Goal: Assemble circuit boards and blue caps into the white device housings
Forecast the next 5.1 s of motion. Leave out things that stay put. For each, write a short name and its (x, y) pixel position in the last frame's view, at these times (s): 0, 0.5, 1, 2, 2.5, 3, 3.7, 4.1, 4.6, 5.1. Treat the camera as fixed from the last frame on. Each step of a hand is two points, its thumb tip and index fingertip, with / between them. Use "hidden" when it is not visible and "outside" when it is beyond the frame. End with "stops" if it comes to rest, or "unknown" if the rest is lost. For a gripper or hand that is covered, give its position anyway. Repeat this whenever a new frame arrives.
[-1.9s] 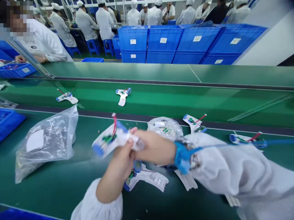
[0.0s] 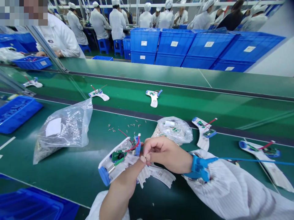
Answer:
white housing with circuit board and blue cap: (125, 159) (124, 162) (133, 160) (145, 143) (146, 142) (145, 152) (119, 141) (103, 147) (121, 168) (156, 173)
white housing with circuit board and blue cap: (99, 94) (99, 94) (99, 94) (99, 94) (99, 94) (99, 94) (137, 99) (138, 109) hidden hidden
left hand: (147, 154)/(143, 147) (143, 153)/(135, 143) (149, 156)/(141, 145) (145, 135)/(151, 145) (147, 137)/(152, 141) (142, 141)/(154, 139) (123, 135)/(128, 133) (107, 139)/(113, 135) (131, 164)/(131, 177) (148, 168)/(143, 165)
right hand: (142, 159)/(145, 159) (146, 155)/(147, 159) (154, 156)/(156, 160) (161, 163)/(159, 174) (161, 163)/(159, 168) (167, 174)/(159, 175) (142, 104)/(144, 100) (146, 117)/(147, 114) (131, 133)/(121, 140) (157, 135)/(141, 135)

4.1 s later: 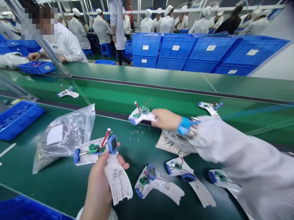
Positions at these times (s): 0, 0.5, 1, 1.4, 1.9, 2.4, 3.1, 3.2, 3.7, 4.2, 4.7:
white housing with circuit board and blue cap: (107, 158) (128, 189) (177, 207) (192, 176) (181, 173) (163, 185) (174, 182) (177, 183) (183, 183) (183, 196) (183, 200)
white housing with circuit board and blue cap: (142, 116) hidden hidden hidden hidden (144, 157) stops
left hand: (111, 149)/(117, 144) (139, 184)/(139, 198) (159, 188)/(152, 183) outside/(156, 171) (152, 172)/(150, 163) (166, 185)/(152, 173) (169, 178)/(155, 163) (168, 176)/(155, 161) (188, 190)/(167, 164) (200, 205)/(182, 172) (189, 204)/(189, 173)
right hand: (151, 123)/(151, 120) (137, 144)/(125, 151) (171, 153)/(151, 150) unknown

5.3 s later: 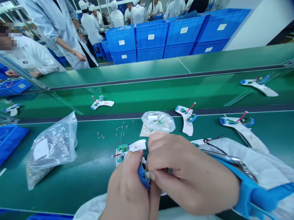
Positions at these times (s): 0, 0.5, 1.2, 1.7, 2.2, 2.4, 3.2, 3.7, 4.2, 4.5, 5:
white housing with circuit board and blue cap: (145, 174) (157, 91) (190, 84) stops
white housing with circuit board and blue cap: (102, 103) (102, 103) (92, 118) (66, 148) (66, 147) (67, 146) (64, 149) (73, 151) (83, 152) (79, 166) (81, 159)
left hand: (151, 173)/(140, 149) (135, 153)/(127, 134) (110, 135)/(113, 131) (98, 147)/(104, 150) (98, 147)/(102, 150) (99, 147)/(104, 150) (101, 143)/(105, 146) (102, 143)/(105, 146) (125, 140)/(126, 134) (132, 146)/(128, 139) (115, 137)/(128, 141)
right hand: (157, 168)/(175, 184) (160, 88)/(161, 89) (113, 128)/(115, 124) (132, 129)/(130, 130) (130, 129)/(131, 127) (125, 129)/(126, 127) (127, 133)/(127, 129) (123, 132)/(124, 128) (121, 145)/(124, 142) (130, 147)/(128, 151) (137, 157)/(138, 165)

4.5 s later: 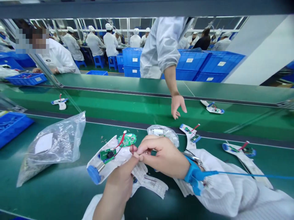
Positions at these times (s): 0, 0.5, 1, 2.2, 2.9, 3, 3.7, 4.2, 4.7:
white housing with circuit board and blue cap: (118, 157) (129, 150) (130, 148) (155, 158) (173, 138) (169, 140) (156, 157) (156, 157) (157, 162)
left hand: (142, 154)/(137, 147) (130, 141)/(139, 148) (133, 139)/(142, 146) (152, 153)/(157, 169) (157, 157)/(148, 145) (153, 157)/(142, 145) (151, 166)/(144, 160) (152, 159)/(141, 155) (154, 170)/(150, 151)
right hand: (139, 155)/(137, 158) (146, 165)/(147, 173) (147, 166)/(147, 174) unknown

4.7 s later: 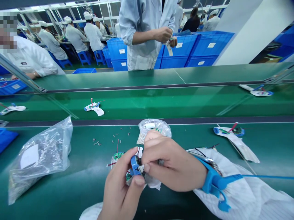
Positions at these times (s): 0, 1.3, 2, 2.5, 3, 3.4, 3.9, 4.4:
white housing with circuit board and blue cap: (139, 166) (143, 173) (151, 95) (157, 95) stops
white housing with circuit board and blue cap: (94, 108) (94, 108) (94, 108) (109, 101) (99, 163) (90, 160) (93, 153) (98, 164)
left hand: (141, 172)/(138, 151) (149, 178)/(140, 154) (140, 158)/(136, 140) (131, 158)/(133, 152) (109, 151)/(115, 157) (106, 151)/(110, 158) (121, 147)/(119, 149) (130, 157)/(127, 146)
right hand: (147, 162)/(155, 176) (151, 168)/(165, 180) (154, 98)/(155, 99) (121, 112)/(124, 111) (122, 173)/(126, 170) (129, 129)/(129, 126) (126, 144)/(126, 142) (124, 158)/(124, 161)

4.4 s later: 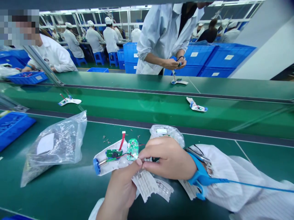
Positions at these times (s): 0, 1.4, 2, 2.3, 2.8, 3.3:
white housing with circuit board and blue cap: (126, 161) (123, 161) (138, 154) (137, 151) (137, 155) (137, 158)
left hand: (146, 160)/(141, 147) (144, 155)/(137, 151) (142, 143)/(141, 147) (145, 144)/(144, 149) (135, 143)/(145, 148) (136, 145)/(146, 150)
right hand: (141, 160)/(140, 163) (148, 151)/(151, 160) (154, 163)/(156, 173) (153, 164)/(154, 172) (154, 164)/(152, 167) (157, 169)/(151, 172)

